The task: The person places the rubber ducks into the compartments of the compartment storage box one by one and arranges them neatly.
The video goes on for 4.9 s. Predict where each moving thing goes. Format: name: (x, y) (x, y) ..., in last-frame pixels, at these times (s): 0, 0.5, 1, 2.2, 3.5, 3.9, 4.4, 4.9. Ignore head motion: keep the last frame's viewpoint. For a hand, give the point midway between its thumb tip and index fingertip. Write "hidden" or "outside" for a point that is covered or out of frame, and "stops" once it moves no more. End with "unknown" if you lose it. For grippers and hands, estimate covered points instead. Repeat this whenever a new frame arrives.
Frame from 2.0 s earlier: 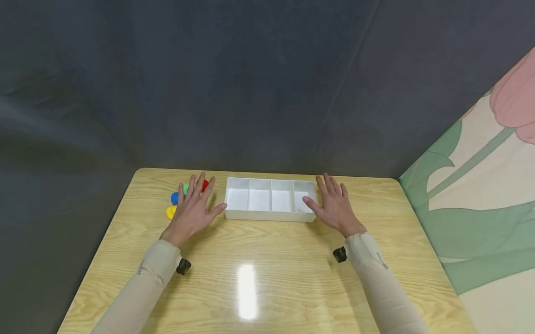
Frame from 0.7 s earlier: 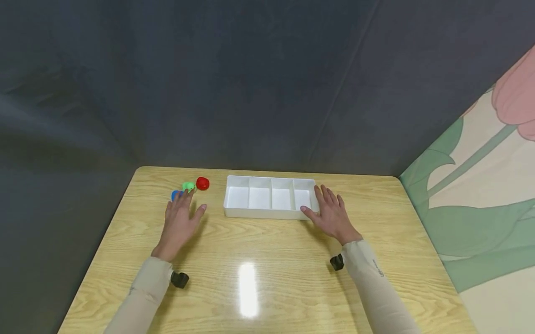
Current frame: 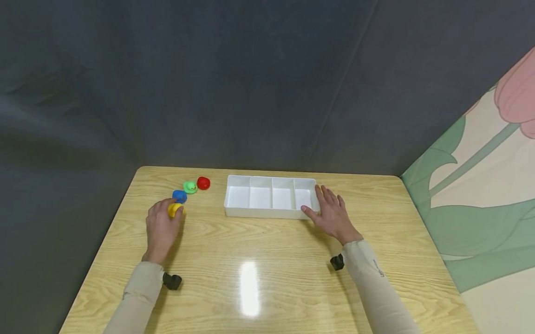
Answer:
yellow rubber duck: (175, 211) (176, 210) (177, 210) (172, 213) (201, 191) (211, 190) (218, 190) (224, 190)
left hand: (184, 204) (181, 207) (181, 208) (175, 211) (205, 190) (216, 188) (223, 189) (230, 189)

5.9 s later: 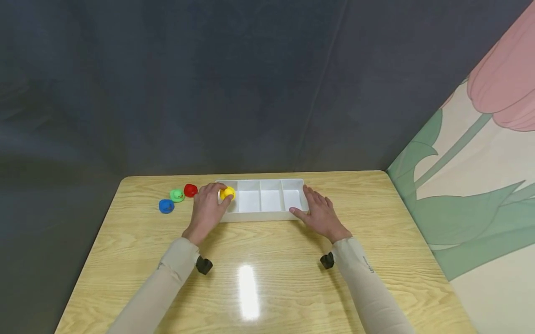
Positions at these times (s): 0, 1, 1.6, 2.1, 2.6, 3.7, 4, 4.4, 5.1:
yellow rubber duck: (227, 194) (248, 194) (259, 195) (268, 194) (280, 194) (296, 196) (297, 197) (297, 197) (292, 199)
left hand: (236, 193) (255, 193) (267, 193) (276, 194) (287, 193) (304, 196) stops

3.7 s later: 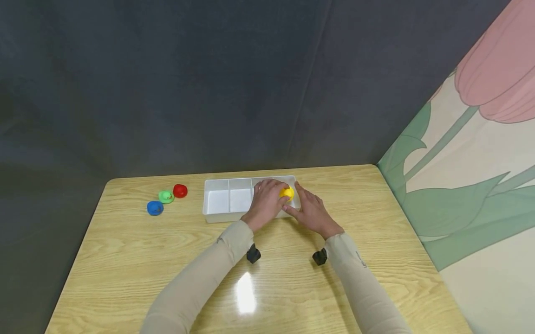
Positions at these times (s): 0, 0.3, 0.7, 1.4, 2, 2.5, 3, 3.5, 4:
left hand: (296, 193) (296, 193) (296, 193) (293, 193) (285, 191) (298, 196) (295, 198) (296, 197) (295, 182)

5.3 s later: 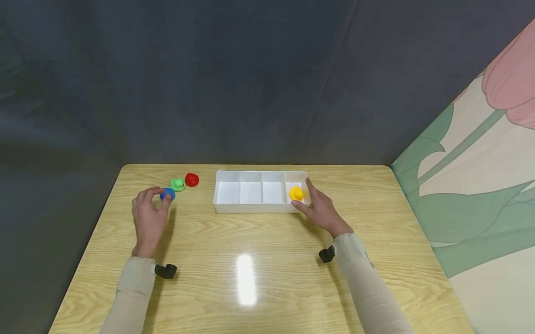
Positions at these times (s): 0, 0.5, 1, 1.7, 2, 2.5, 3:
blue rubber duck: (167, 195) (167, 195) (167, 194) (163, 194) (160, 185) (168, 164) (189, 157)
left hand: (173, 195) (170, 195) (171, 194) (168, 192) (165, 185) (174, 165) (194, 160)

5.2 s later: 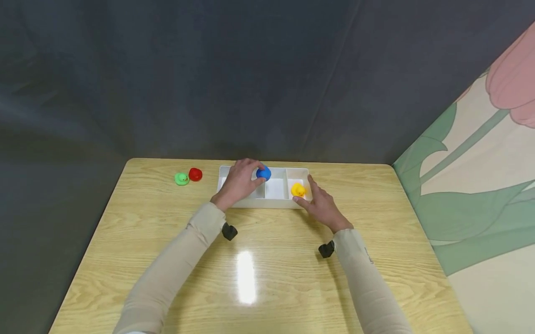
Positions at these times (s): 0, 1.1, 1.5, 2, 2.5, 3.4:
blue rubber duck: (263, 173) (277, 182) (279, 183) (279, 185) (277, 192) (277, 190)
left hand: (271, 175) (285, 183) (287, 185) (288, 186) (282, 183) (284, 188)

